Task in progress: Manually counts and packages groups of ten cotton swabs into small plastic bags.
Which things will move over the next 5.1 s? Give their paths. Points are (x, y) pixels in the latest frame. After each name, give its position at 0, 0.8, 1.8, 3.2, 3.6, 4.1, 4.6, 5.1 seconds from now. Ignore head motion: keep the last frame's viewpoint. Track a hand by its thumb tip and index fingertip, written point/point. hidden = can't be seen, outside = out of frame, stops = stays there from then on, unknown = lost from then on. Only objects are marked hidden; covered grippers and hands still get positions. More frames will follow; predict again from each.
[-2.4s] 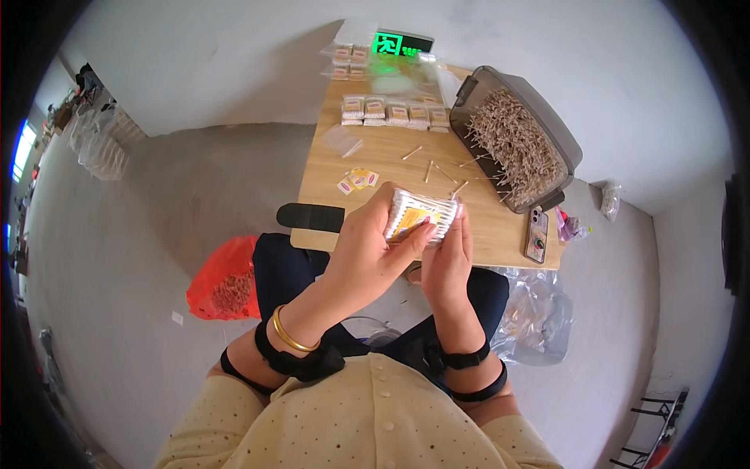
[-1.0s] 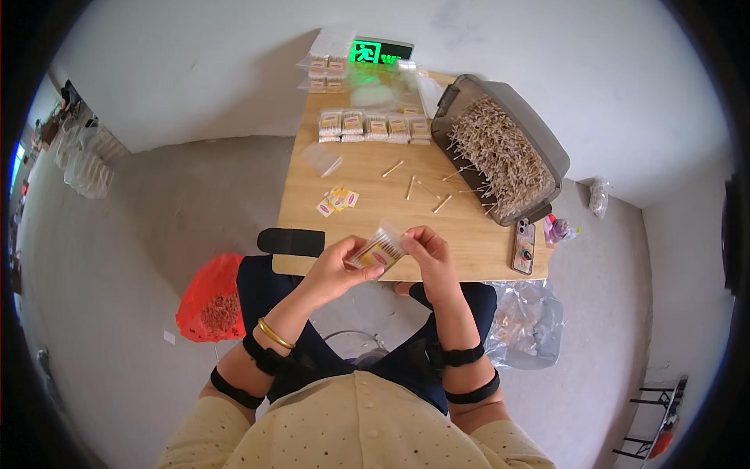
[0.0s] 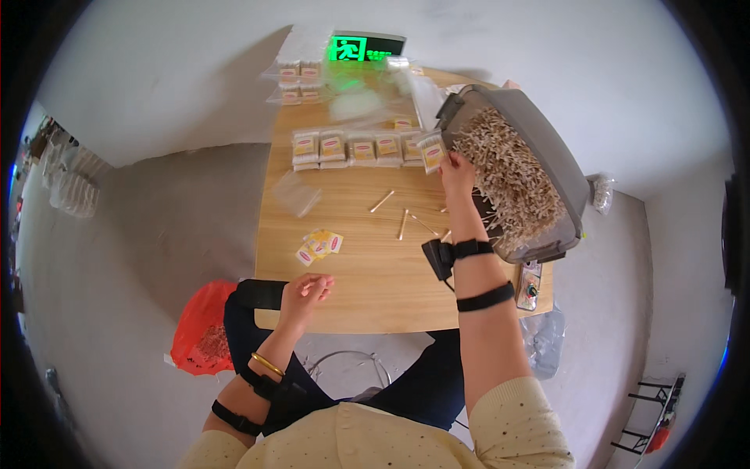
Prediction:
filled bag of cotton swabs: (432, 152) (415, 135) stops
small clear plastic bag: hidden (303, 190) (327, 299) (294, 341) (222, 302) (237, 290) (239, 289) (248, 290)
left hand: (323, 278)/(330, 279) (306, 205)/(301, 203) (332, 304)/(328, 304) (313, 343)/(301, 317) (232, 309)/(222, 289) (245, 301)/(241, 275) (243, 300)/(246, 271) (255, 304)/(259, 270)
right hand: (440, 155)/(442, 153) (404, 243)/(400, 242) (333, 306)/(341, 303) (320, 323)/(306, 320) (342, 312)/(328, 311) (346, 311)/(331, 311) (341, 315)/(327, 316) (340, 317)/(327, 317)

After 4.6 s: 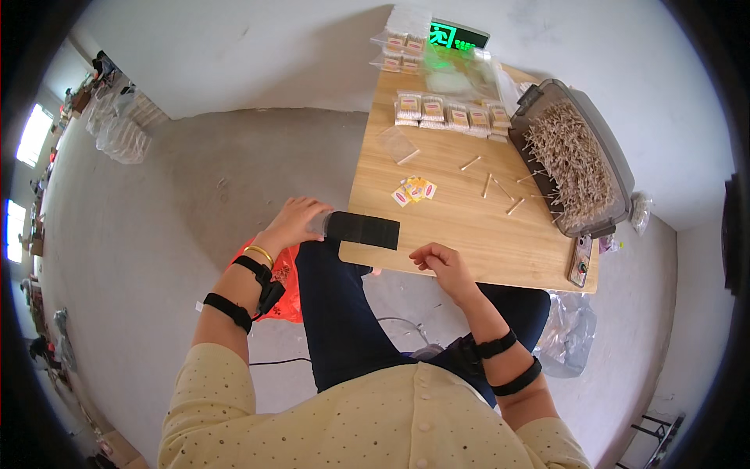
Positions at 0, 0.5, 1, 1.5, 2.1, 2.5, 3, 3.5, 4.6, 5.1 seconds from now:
small clear plastic bag: (322, 224) (335, 224) (348, 226) (340, 224) stops
cotton swab: (516, 205) (516, 205) (516, 205) (516, 205) (493, 198) hidden hidden hidden hidden hidden
left hand: (320, 239)/(330, 210) (334, 242)/(347, 209) (370, 245)/(373, 211) (458, 234)/(456, 199) (468, 182)/(476, 164) (464, 218)/(472, 214) (477, 250)/(479, 218) (476, 249)/(478, 215) (468, 254)/(472, 221) (472, 249)/(479, 217)
right hand: (425, 258)/(412, 257) (422, 261)/(409, 259) (423, 258)/(415, 256) (516, 224)/(522, 211) (493, 208)/(495, 202) (495, 211)/(501, 203) (522, 182)/(521, 179) (484, 212)/(487, 207) (470, 214)/(470, 212) (506, 220)/(504, 215)

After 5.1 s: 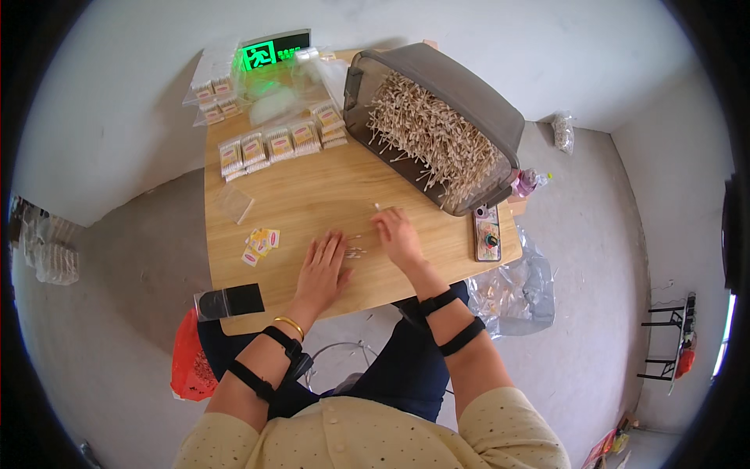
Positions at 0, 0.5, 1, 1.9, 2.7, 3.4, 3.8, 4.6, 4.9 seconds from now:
cotton swab: (380, 213) (368, 224) (368, 224) hidden hidden hidden hidden hidden hidden
left hand: (351, 271)/(344, 236) (341, 275)/(339, 249) (340, 277)/(344, 254) (342, 276)/(344, 246) stops
right hand: (377, 226)/(373, 221) (419, 182)/(418, 176) (375, 207)/(376, 206) (361, 244)/(356, 235) (401, 199)/(407, 185) (430, 206)/(430, 199) (438, 215)/(446, 200) stops

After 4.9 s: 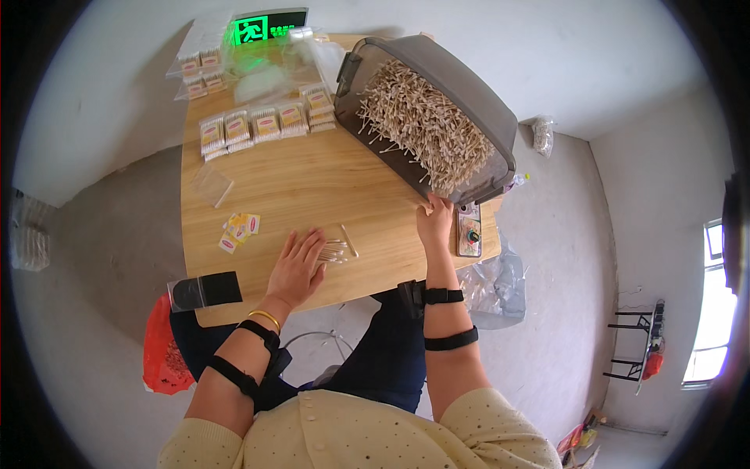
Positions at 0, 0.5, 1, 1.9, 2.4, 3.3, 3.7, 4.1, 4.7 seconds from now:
bunch of cotton swabs: (330, 251) (331, 250) (332, 252) (328, 253) (330, 255) hidden hidden (319, 254) (315, 254)
cotton swab: (349, 240) (349, 240) (349, 240) (325, 226) hidden hidden hidden hidden hidden
left hand: (321, 266)/(323, 238) (323, 265)/(324, 238) (323, 264)/(324, 238) (327, 288)/(320, 251) (331, 275)/(322, 237) (329, 280)/(321, 241) (316, 266)/(297, 231) (326, 272)/(317, 235) (285, 267)/(285, 242)
right hand: (419, 208)/(428, 196) (437, 213)/(440, 207) (359, 240)/(362, 234) (321, 225)/(321, 225) (368, 226)/(365, 223) (325, 237)/(322, 220) (312, 240)/(310, 221) (357, 237)/(352, 221) (348, 271)/(347, 256)

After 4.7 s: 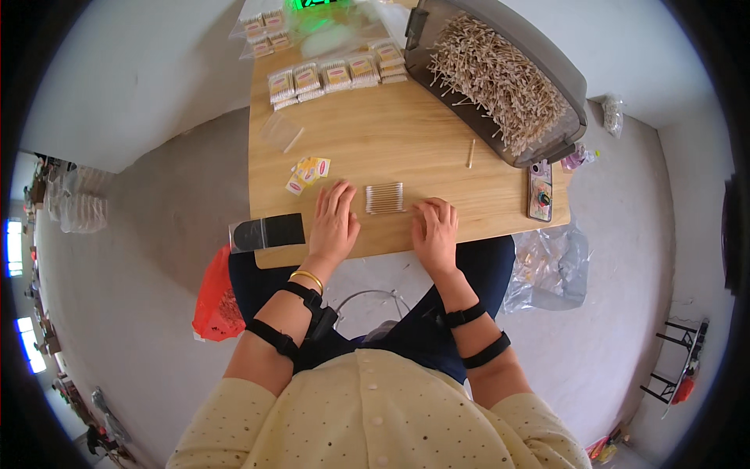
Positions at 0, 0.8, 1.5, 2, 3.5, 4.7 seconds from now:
cotton swab: (471, 154) (471, 154) (471, 154) (471, 154) hidden (411, 179)
cotton swab: hidden (388, 214) (373, 233) (351, 286) hidden hidden
left hand: (352, 214)/(353, 188) (355, 213)/(349, 202) (368, 238)/(361, 228) (341, 294)/(337, 292) (217, 318)/(203, 307) (345, 203)/(345, 197)
right hand: (416, 222)/(416, 206) (410, 226)/(408, 213) (379, 231)/(381, 226) (367, 289)/(369, 284) (397, 247)/(395, 235) (417, 181)/(415, 177)

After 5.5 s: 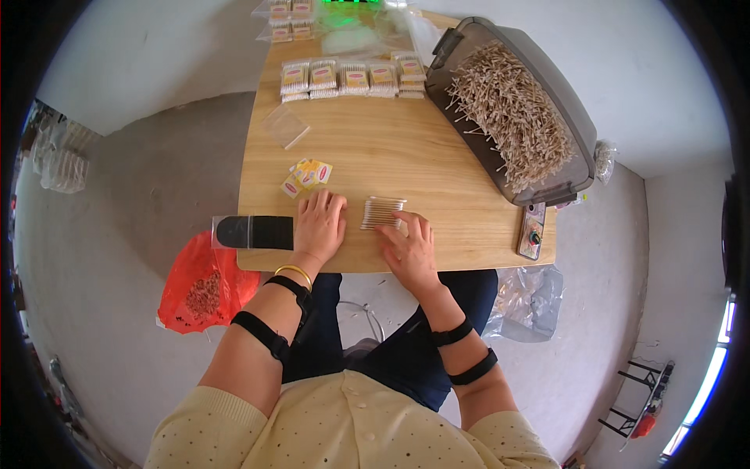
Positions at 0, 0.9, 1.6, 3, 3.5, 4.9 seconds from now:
bunch of cotton swabs: (383, 213) (383, 215) (380, 213) (373, 245) (373, 245) (391, 213)
cotton swab: hidden hidden (379, 212) (330, 303) (201, 287) hidden
left hand: (340, 217)/(342, 208) (341, 216)/(342, 208) (342, 216)/(342, 209) (317, 306)/(315, 302) (189, 293)/(187, 287) (372, 228)/(372, 201)
right hand: (388, 245)/(381, 226) (385, 231)/(384, 219) (386, 213)/(387, 209) (349, 311)/(352, 310) (374, 309)/(373, 285) (480, 145)/(480, 137)

